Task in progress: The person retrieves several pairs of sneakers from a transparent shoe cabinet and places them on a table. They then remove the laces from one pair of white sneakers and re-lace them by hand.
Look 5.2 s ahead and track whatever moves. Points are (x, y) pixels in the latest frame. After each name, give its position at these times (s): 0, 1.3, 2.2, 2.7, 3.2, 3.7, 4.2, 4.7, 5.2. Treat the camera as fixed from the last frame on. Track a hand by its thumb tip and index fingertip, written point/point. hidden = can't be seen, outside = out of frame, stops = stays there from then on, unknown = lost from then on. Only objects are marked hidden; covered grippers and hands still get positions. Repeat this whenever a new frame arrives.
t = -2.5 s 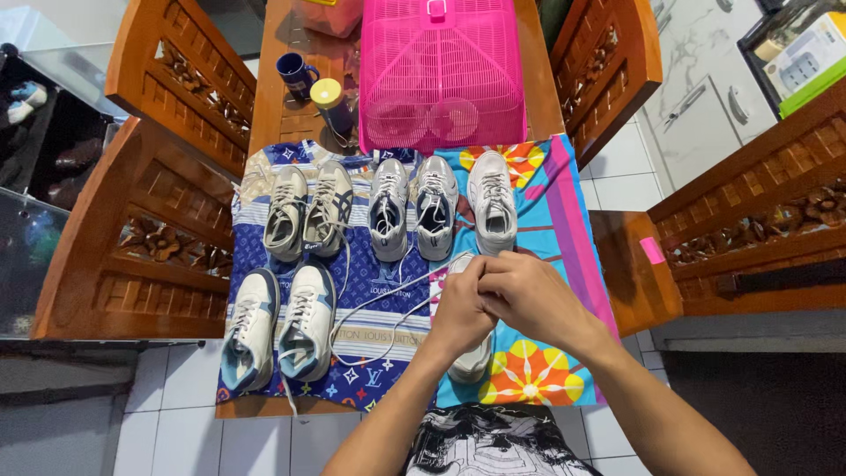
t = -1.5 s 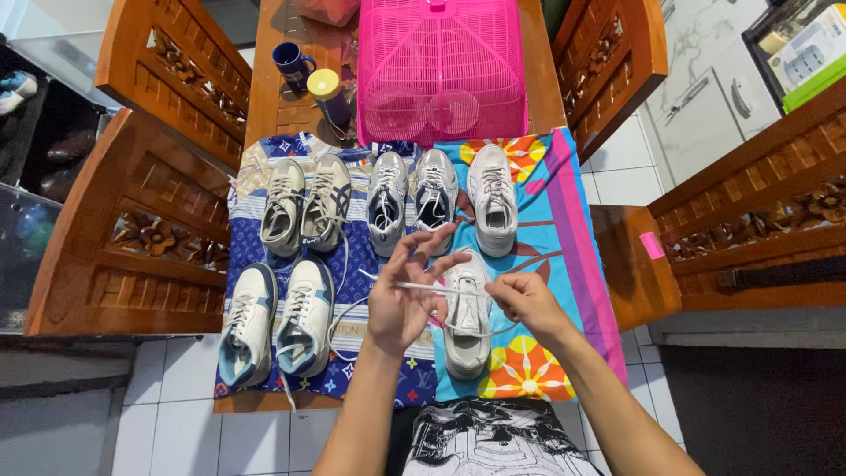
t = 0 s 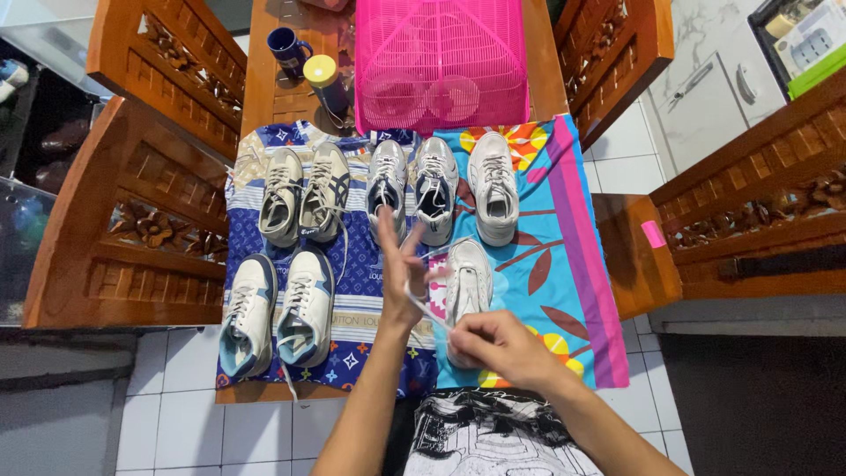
white shoelace: (423, 301) (420, 298) (411, 308) (409, 300) (420, 306) (434, 315) (444, 313) (509, 308) (582, 288)
white sneaker: (468, 294) (468, 294) (468, 294) (468, 294) (468, 294) (468, 294) (468, 294) (464, 283) (487, 291)
left hand: (412, 266)/(385, 205) (380, 305)/(415, 204) (440, 333)/(396, 207) (382, 256)/(404, 221) (378, 273)/(425, 234) (426, 282)/(447, 251) (460, 279)/(459, 266) (463, 341)/(456, 322) (500, 365)/(487, 359)
right hand: (454, 337)/(464, 357) (459, 307)/(464, 324) (463, 300)/(465, 319) (459, 315)/(457, 328) (457, 305)/(448, 310) (466, 310)/(457, 311) (468, 300)/(452, 303) (536, 318)/(526, 320) (602, 305)/(592, 305)

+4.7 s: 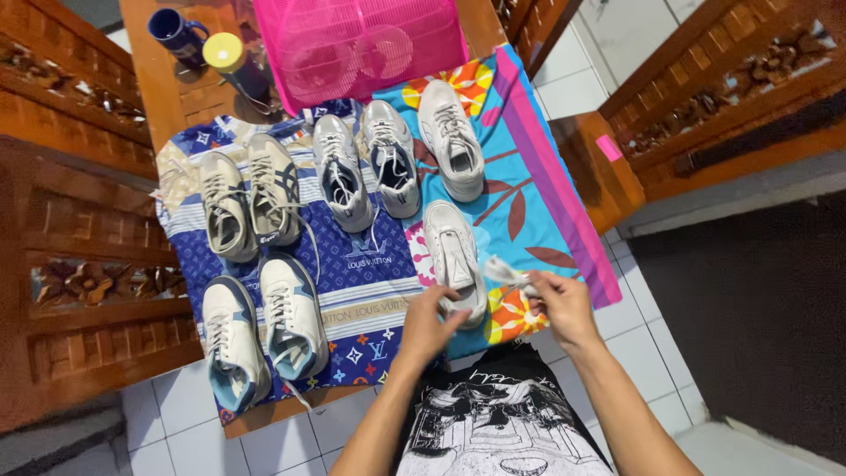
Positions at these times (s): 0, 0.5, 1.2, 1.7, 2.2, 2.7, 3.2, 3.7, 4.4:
white shoelace: (506, 274) (572, 233) (575, 123) (546, 124) stops
white sneaker: (455, 260) (479, 263) (529, 113) (516, 116) (512, 128) stops
white sneaker: (452, 139) (452, 139) (452, 139) (452, 139) (453, 138) (454, 149) (484, 201) (461, 237) (452, 235)
left hand: (469, 318)/(456, 300) (511, 332)/(497, 329) (568, 168)/(557, 166) (553, 163)/(541, 163) (512, 165)/(493, 153) (484, 186)/(482, 187) (529, 271)/(523, 267) (471, 260)/(456, 261) (439, 249)/(420, 238)
right hand: (535, 276)/(524, 280) (593, 245)/(583, 247) (582, 131)/(574, 135) (548, 138)/(545, 144) (586, 137)/(584, 141) (623, 184)/(617, 186) (515, 241)/(507, 210) (506, 274)/(488, 252) (502, 273)/(481, 254)

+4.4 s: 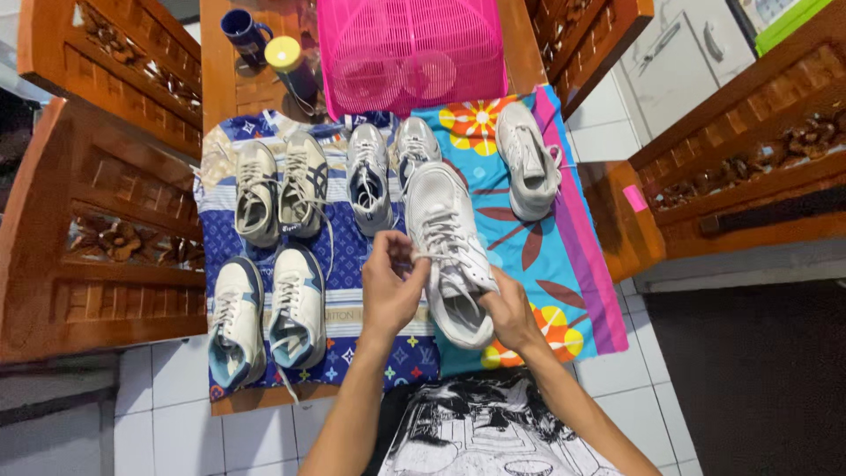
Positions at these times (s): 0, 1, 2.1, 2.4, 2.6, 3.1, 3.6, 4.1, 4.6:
white sneaker: (448, 253) (461, 263) (463, 261) (462, 248) (468, 232) (444, 221) (430, 210) (440, 231) (447, 239)
left hand: (428, 261)/(412, 247) (392, 230)/(368, 215) (446, 284)/(428, 273) (477, 310)/(464, 294) (469, 284)/(464, 271) (461, 261)/(458, 265) (430, 237)/(434, 230) (443, 248)/(443, 237) (434, 256)/(433, 258)
right hand: (485, 295)/(469, 274) (496, 297)/(481, 279) (487, 294)/(480, 272) (490, 290)/(493, 273) (490, 282)/(491, 267) (467, 269)/(470, 250) (446, 250)/(453, 244) (458, 248)/(463, 251) (473, 248)/(482, 239)

